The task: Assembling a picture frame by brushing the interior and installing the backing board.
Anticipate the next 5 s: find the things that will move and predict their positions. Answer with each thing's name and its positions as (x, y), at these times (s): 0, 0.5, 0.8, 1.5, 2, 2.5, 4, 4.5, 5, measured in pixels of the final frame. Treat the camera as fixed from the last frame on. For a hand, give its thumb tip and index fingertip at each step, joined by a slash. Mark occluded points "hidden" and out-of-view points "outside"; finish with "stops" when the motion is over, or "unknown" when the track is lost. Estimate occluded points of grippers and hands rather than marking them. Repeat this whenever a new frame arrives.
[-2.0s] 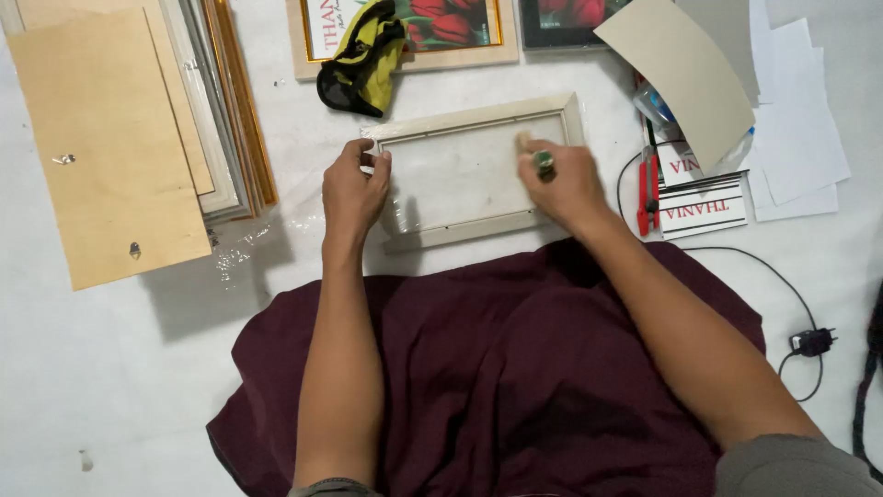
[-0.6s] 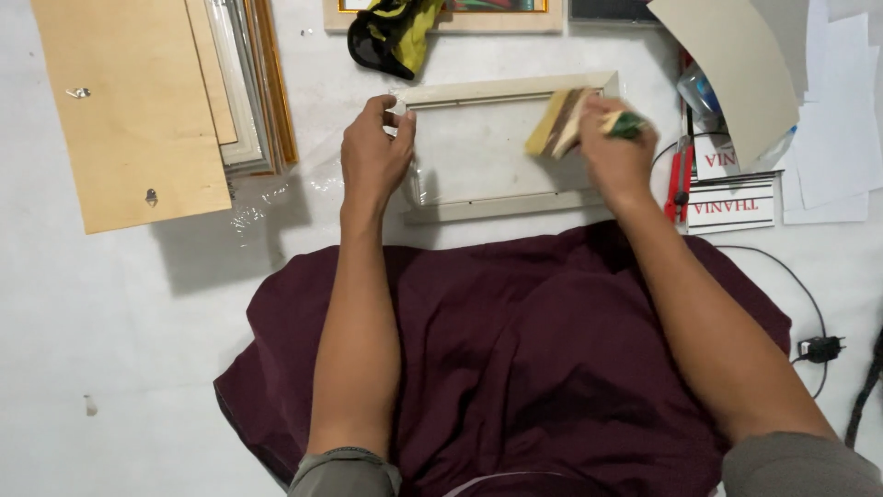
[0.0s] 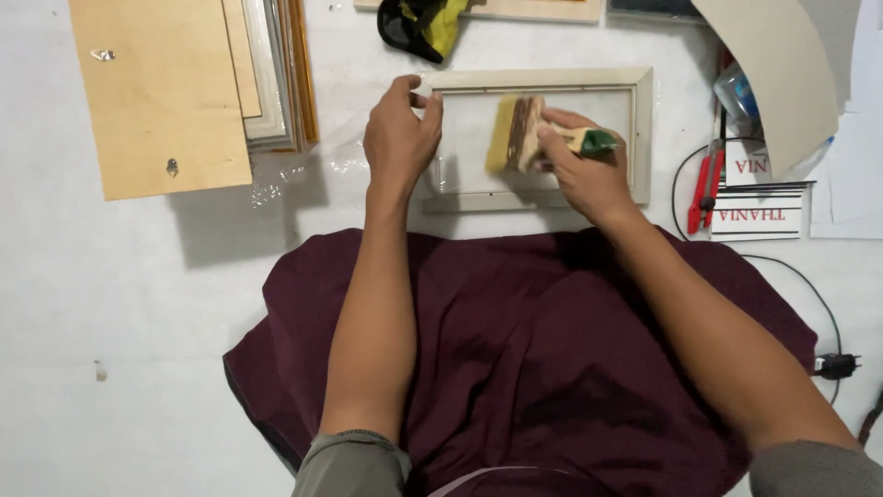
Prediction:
wide paintbrush with green-tipped handle: (541, 137) (480, 131) (485, 135) (631, 132) (669, 128) (627, 105) (565, 179) (556, 148) (552, 151)
left hand: (434, 96)/(415, 84) (417, 84)/(390, 79) (417, 83)/(392, 79) (422, 84)/(399, 80) (422, 87)/(398, 79) (426, 86)/(399, 77) (419, 89)/(363, 72) (419, 91)/(364, 71) (439, 96)/(388, 72)
right hand: (543, 132)/(539, 115) (480, 121)/(477, 121) (486, 133)/(479, 121) (640, 138)/(634, 118) (672, 113)/(680, 135) (616, 118)/(625, 116) (564, 202)/(546, 182) (563, 159)/(555, 137) (543, 167)/(540, 150)

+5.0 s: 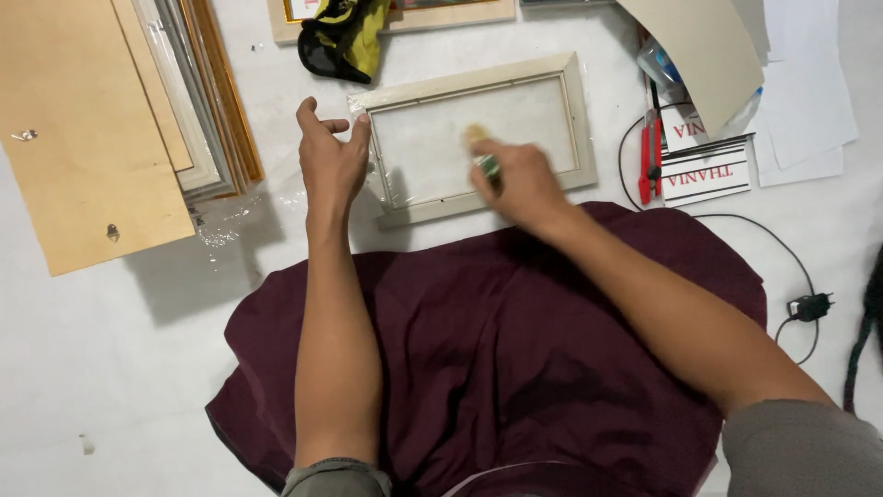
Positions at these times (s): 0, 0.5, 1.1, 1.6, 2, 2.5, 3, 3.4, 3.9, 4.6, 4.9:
wide paintbrush with green-tipped handle: (483, 155) (548, 89) (480, 94) (441, 147) (437, 171) (524, 116) (662, 8) (753, 87) (696, 119) (668, 132) (668, 132)
grey cardboard sheet: (704, 52) (704, 52) (704, 52) (704, 52) (704, 52) (704, 52) (704, 52) (704, 52) (704, 52) (734, 11) (741, 6)
left hand: (363, 120)/(311, 105) (364, 120)/(309, 100) (368, 120)/(310, 99) (373, 122)/(314, 100) (370, 120)/(312, 99) (369, 121)/(307, 101) (344, 118)/(284, 103) (377, 135)/(346, 139) (380, 135)/(350, 135) stops
right hand: (476, 171)/(472, 156) (568, 82)/(574, 112) (499, 113)/(495, 98) (435, 171)/(419, 157) (436, 190)/(422, 179) (498, 144)/(489, 130) (577, 89)/(589, 99) (640, 98)/(659, 117) (622, 115)/(636, 105) (684, 125)/(701, 111) (677, 135)/(715, 119)

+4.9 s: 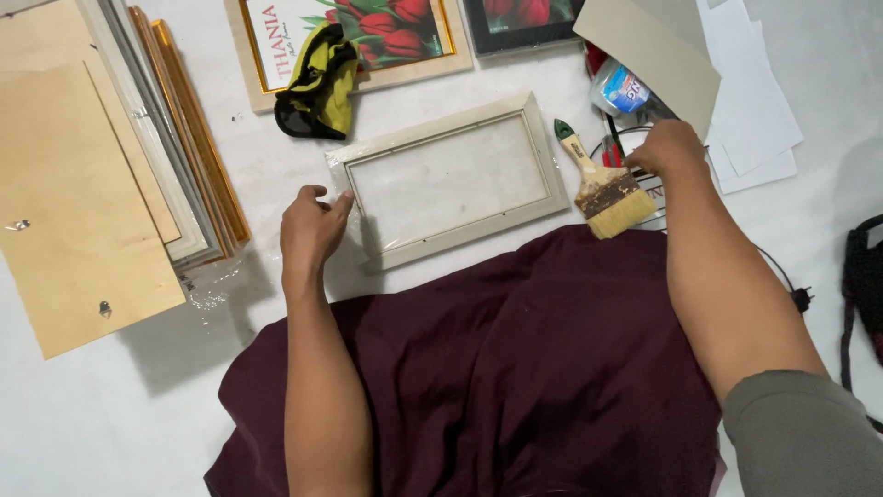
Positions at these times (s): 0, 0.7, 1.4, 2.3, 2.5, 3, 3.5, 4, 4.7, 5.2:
grey cardboard sheet: (655, 55) (666, 31) (672, 27) (467, 94) (420, 154) (417, 135) (433, 189) stops
left hand: (346, 195)/(320, 196) (348, 192)/(320, 193) (347, 188)/(319, 189) (355, 186)/(319, 144) (368, 195)/(291, 131) (335, 183)/(336, 174) (365, 225)/(351, 242) (366, 233)/(352, 240) (338, 226)/(319, 232) (346, 232)/(328, 239)
right hand: (625, 167)/(656, 149) (691, 113)/(704, 113) (717, 112)/(719, 108) (653, 76)/(643, 72) (583, 93)/(567, 102) (521, 147)/(540, 114) (519, 180)/(517, 154) (522, 178)/(519, 155) (521, 180)/(530, 163) (530, 179)/(542, 164)

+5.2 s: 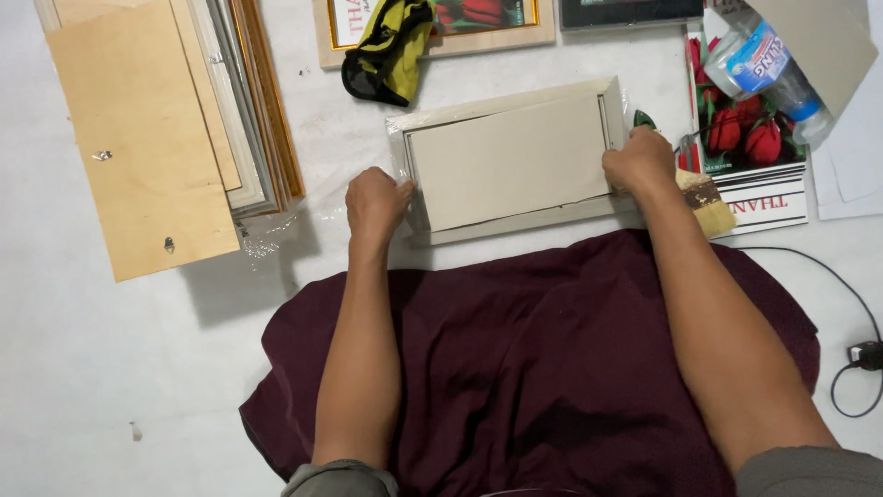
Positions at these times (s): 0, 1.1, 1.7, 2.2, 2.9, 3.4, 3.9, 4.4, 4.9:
grey cardboard sheet: (509, 160) (482, 165) stops
left hand: (413, 191)/(394, 195) (457, 232)/(449, 151) (470, 218)/(447, 157) (471, 217)/(447, 155) (468, 220)/(437, 153) (472, 223)/(435, 152) (466, 220)/(434, 151) (464, 218)/(435, 152) (333, 190)/(323, 149)
right hand: (617, 157)/(634, 141) (557, 200)/(530, 170) (528, 188)/(530, 141) (518, 161)/(524, 113) (511, 204)/(526, 136) (511, 208)/(525, 137) (524, 201)/(536, 141) (523, 195)/(536, 153) (545, 232)/(546, 174)

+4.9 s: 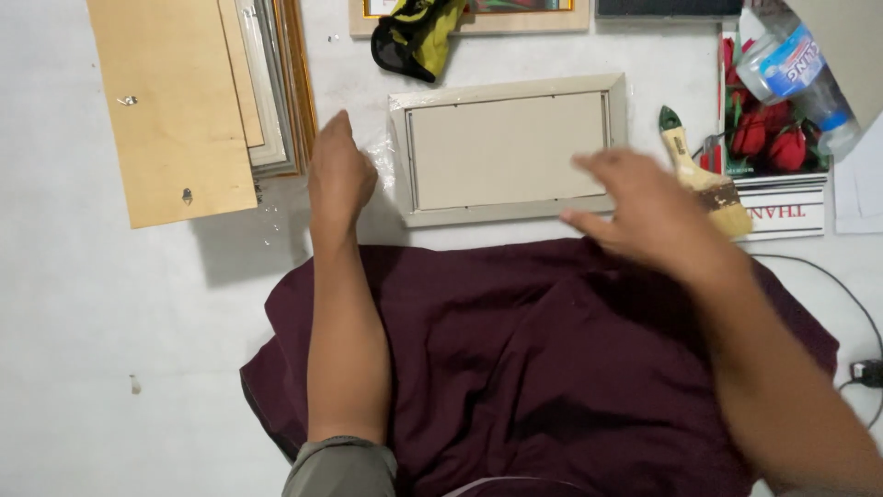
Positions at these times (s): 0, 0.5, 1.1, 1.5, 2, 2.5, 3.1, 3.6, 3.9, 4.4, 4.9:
clear plastic film: (324, 186) (325, 199) (443, 176) (470, 182) (504, 156) (504, 149) (505, 145) stops
left hand: (350, 164)/(342, 120) (349, 185)/(348, 178) (427, 143)/(423, 138) (440, 149)/(430, 149) (393, 121)/(381, 123) (397, 159)/(386, 151) (409, 162)/(404, 157) (406, 163)/(401, 157) (399, 159)/(380, 152) (410, 159)/(401, 153) (407, 159)/(405, 151)
right hand: (568, 220)/(574, 160) (547, 224)/(548, 184) (491, 251)/(494, 189) (508, 199)/(504, 196) (617, 151)/(610, 155) (615, 146)/(626, 140) (546, 191)/(555, 148) (580, 154)/(639, 122) (577, 156)/(631, 137) stops

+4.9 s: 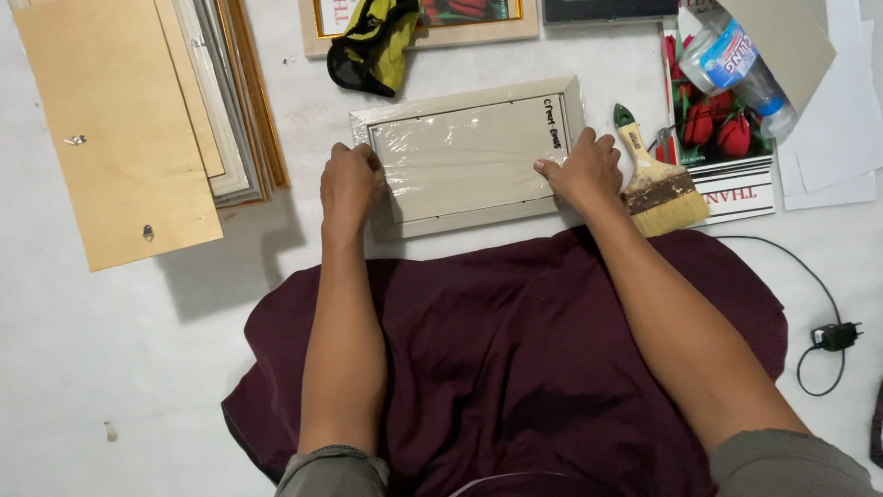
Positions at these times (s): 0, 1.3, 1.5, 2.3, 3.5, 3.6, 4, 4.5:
left hand: (377, 177)/(374, 170) (375, 184)/(369, 175) (375, 182)/(370, 176) (373, 184)/(374, 176) (397, 193)/(385, 160) (399, 187)/(380, 161) (223, 169)/(268, 177) (169, 212)/(197, 231)
right hand: (539, 165)/(582, 145) (510, 195)/(528, 144) (510, 202)/(525, 152) (514, 206)/(516, 156) (484, 211)/(493, 154) (490, 206)/(503, 148) stops

